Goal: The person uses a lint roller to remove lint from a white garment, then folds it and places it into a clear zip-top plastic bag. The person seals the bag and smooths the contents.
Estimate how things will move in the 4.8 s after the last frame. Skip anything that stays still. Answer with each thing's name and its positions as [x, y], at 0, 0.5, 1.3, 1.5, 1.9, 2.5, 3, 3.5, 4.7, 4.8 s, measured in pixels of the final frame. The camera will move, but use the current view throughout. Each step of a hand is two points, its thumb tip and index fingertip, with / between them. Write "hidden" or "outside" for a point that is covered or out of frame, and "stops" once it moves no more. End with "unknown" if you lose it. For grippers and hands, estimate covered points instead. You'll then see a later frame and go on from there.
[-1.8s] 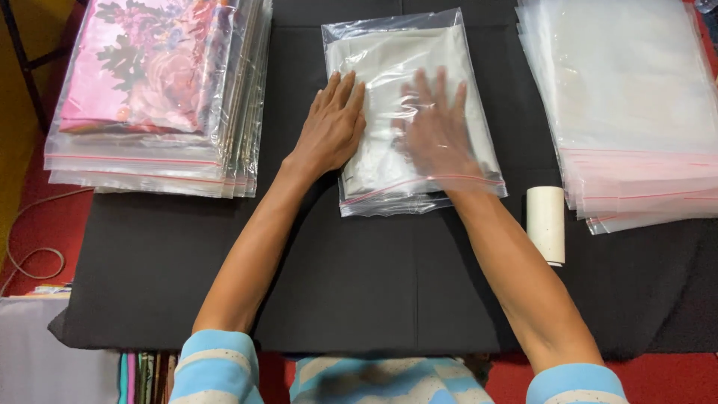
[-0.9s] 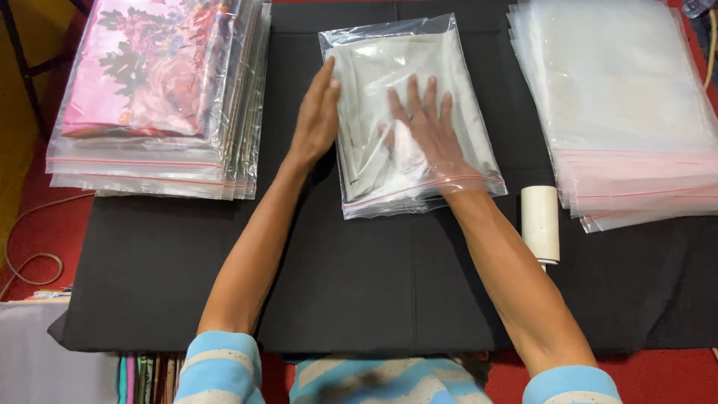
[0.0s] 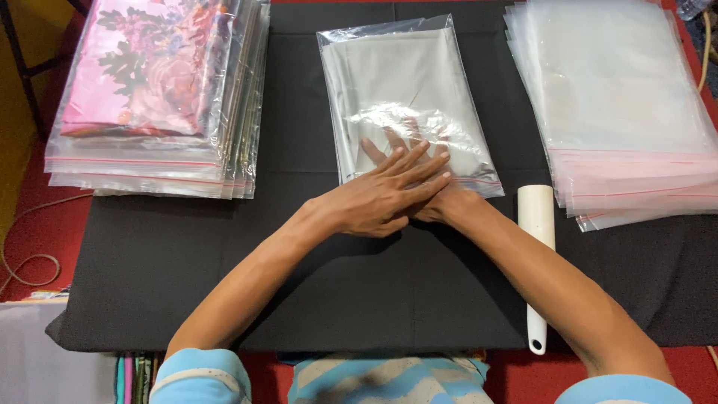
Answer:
clear zip-top bag with folded white garment: [404, 110] [403, 110] [405, 110] [407, 112] [402, 114] [405, 113] [410, 121] [414, 140] [420, 181] [420, 183]
left hand: [413, 217]/[452, 176] [402, 192]/[417, 140] [381, 149]/[362, 102] [372, 85]/[360, 64] [387, 79]/[361, 39] [334, 78]/[321, 79] [341, 110]/[336, 86] [339, 116]/[343, 119] [434, 225]/[412, 135] [435, 222]/[413, 141]
right hand: [315, 183]/[302, 134] [391, 207]/[379, 163] [448, 161]/[448, 124] [440, 116]/[447, 81] [399, 74]/[409, 42] [462, 66]/[475, 54] [465, 100]/[473, 76] [501, 108]/[474, 95] [423, 147]/[416, 112] [421, 149]/[412, 117]

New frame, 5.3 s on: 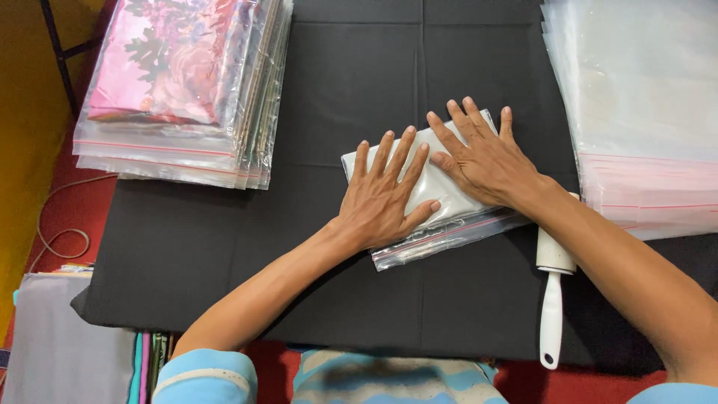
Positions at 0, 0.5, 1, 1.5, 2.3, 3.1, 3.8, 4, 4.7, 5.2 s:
clear zip-top bag with folded white garment: [433, 185] [435, 190] [443, 187] [446, 161] [443, 143] [422, 151] [429, 108] [421, 108] [425, 105] [425, 103]
left hand: [440, 204]/[426, 145] [429, 230]/[421, 161] [377, 188]/[382, 170] [378, 110]/[373, 100] [375, 2]/outside [355, 57]/[362, 22] [405, 125]/[384, 84] [409, 138]/[398, 102] [423, 179]/[420, 179] [436, 158]/[435, 161]
right hand: [433, 155]/[427, 117] [447, 176]/[445, 128] [511, 174]/[494, 163] [534, 106]/[549, 65] [481, 181]/[471, 81] [490, 141]/[493, 138] [501, 170]/[511, 127] [498, 185]/[501, 173] [490, 201]/[493, 199] [423, 187]/[418, 188]

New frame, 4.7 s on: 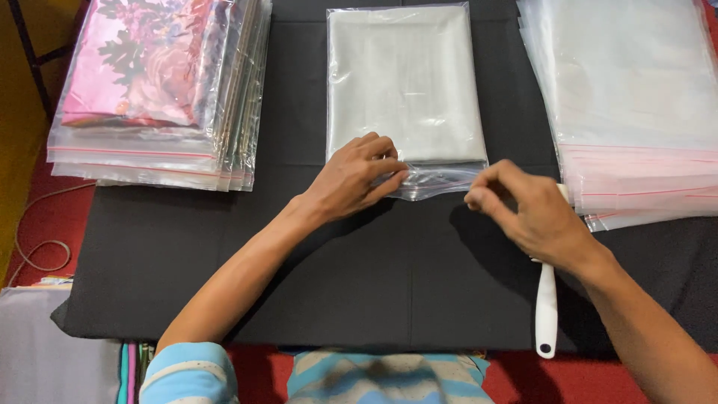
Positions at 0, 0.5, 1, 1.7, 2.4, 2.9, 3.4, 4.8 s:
left hand: [405, 175]/[402, 175] [415, 153]/[415, 156] [361, 202]/[370, 184] [323, 201]/[323, 201] [332, 190]/[336, 191] [332, 181]/[338, 186] [338, 183]/[341, 191] [351, 187]/[344, 192]
right hand: [471, 193]/[474, 191] [406, 183]/[402, 184] [470, 202]/[453, 198] [493, 184]/[493, 191] [474, 182]/[483, 188] [464, 184]/[471, 190] [441, 186]/[448, 194] [394, 191]/[404, 195]

